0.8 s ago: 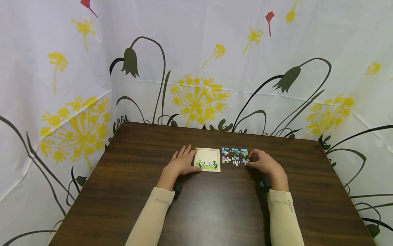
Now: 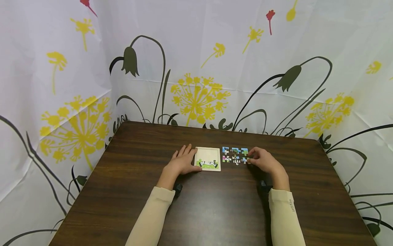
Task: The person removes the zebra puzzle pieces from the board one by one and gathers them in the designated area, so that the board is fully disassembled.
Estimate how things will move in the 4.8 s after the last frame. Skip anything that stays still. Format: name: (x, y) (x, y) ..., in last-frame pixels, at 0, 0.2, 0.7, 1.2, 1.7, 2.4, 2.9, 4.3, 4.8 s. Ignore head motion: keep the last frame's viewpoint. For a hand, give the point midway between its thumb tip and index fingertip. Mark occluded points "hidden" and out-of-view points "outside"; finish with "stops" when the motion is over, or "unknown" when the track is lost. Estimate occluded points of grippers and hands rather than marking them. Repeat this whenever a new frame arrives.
green corner puzzle piece: (200, 163) (200, 163) (200, 163) (200, 163) (199, 164) (200, 163) (220, 164) hidden hidden
right hand: (239, 158) (236, 155) (206, 160) (191, 160) (190, 158) (195, 157) (215, 158) (204, 163) (202, 163)

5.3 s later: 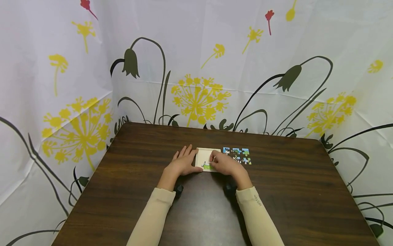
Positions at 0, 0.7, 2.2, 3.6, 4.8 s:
zebra legs edge puzzle piece: (208, 165) (217, 161) (238, 170) hidden hidden
right hand: (203, 162) (214, 157) (233, 165) (207, 164) (208, 162)

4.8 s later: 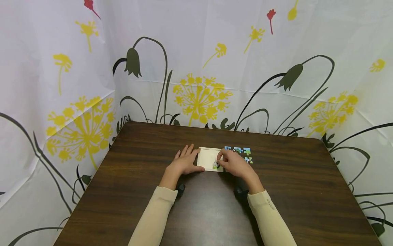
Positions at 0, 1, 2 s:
zebra and grass corner puzzle piece: (217, 165) (237, 160) (250, 168)
right hand: (210, 161) (231, 158) (243, 163)

